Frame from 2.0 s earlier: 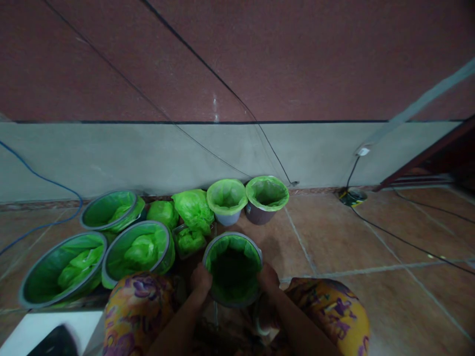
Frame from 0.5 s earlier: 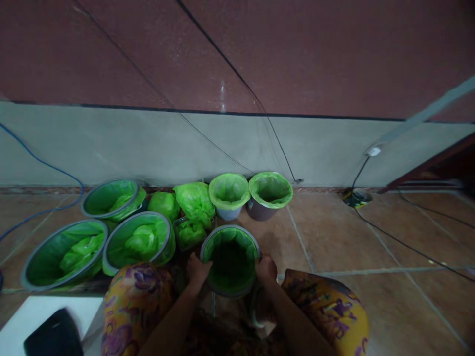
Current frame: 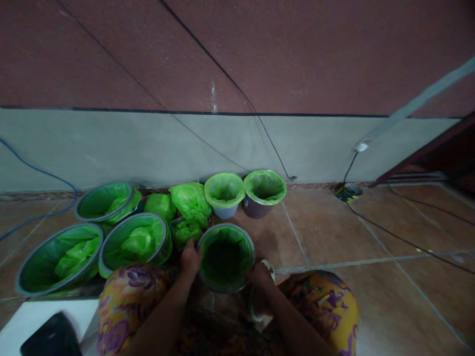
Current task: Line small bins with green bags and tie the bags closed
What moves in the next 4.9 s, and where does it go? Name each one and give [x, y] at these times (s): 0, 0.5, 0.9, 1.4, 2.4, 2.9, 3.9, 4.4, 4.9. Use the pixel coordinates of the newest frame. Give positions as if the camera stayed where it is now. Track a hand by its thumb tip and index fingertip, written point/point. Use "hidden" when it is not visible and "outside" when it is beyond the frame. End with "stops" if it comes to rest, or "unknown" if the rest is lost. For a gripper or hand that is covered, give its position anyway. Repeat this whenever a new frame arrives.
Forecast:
blue bin with green liner and gray rim: [226, 258] [225, 258] [225, 257] [224, 257] [225, 258] [224, 257] [223, 258] [252, 239] [299, 235]
left hand: [199, 249]/[193, 242] [198, 266]/[196, 264] [198, 262]/[195, 260] [198, 254]/[195, 259] [196, 262]/[197, 262] [186, 245]/[185, 247] [202, 265]/[201, 265] [227, 239]/[229, 240] unknown
right hand: [247, 270]/[251, 268] [254, 255]/[254, 252] [254, 257]/[254, 251] [251, 256]/[252, 252] [252, 256]/[253, 255] unknown

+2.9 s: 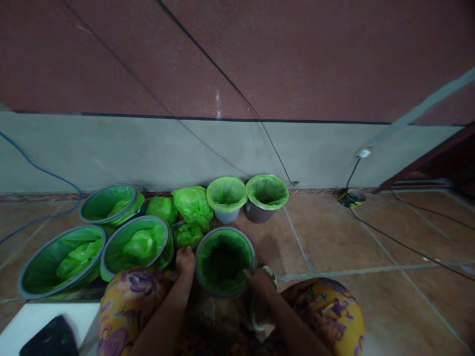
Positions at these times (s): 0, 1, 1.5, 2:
blue bin with green liner and gray rim: [226, 262] [225, 263] [255, 244] [302, 241]
left hand: [188, 249]/[187, 251] [203, 270]/[202, 270] [230, 244]/[231, 245] unknown

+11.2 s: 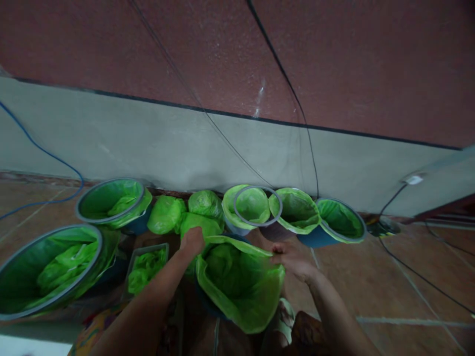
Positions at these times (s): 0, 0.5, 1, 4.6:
green drawstring trash bag: [239, 281] [238, 284] [236, 288] [245, 259]

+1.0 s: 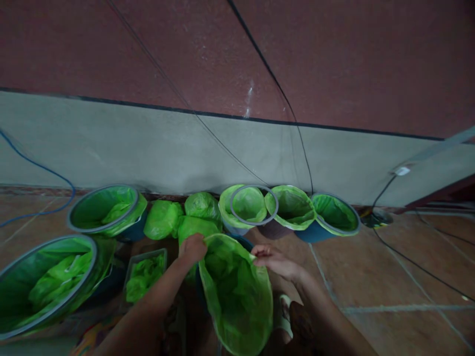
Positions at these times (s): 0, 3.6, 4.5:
green drawstring trash bag: [236, 289] [242, 259] [243, 269]
left hand: [200, 244]/[203, 244] [215, 232]/[213, 242] [261, 249]/[267, 250]
right hand: [256, 264]/[254, 261] [282, 237]/[281, 238] [255, 241]/[246, 230]

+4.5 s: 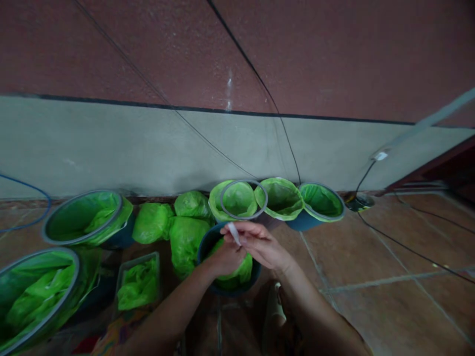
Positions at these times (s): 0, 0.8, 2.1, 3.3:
left hand: [250, 243]/[256, 244] [241, 232]/[239, 246] [238, 243]/[243, 240] [239, 243]/[239, 242]
right hand: [241, 237]/[231, 227] [244, 237]/[242, 240] [238, 245]/[234, 248] [242, 236]/[235, 240]

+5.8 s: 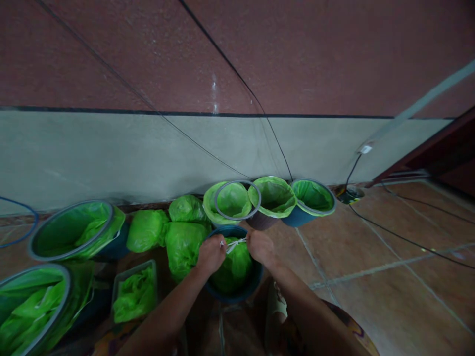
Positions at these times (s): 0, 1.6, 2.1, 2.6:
green drawstring trash bag: [232, 264] [227, 272] [229, 275] [225, 285]
left hand: [222, 244]/[224, 249] [225, 231]/[223, 229] [223, 238]/[226, 237] [219, 234]/[220, 226]

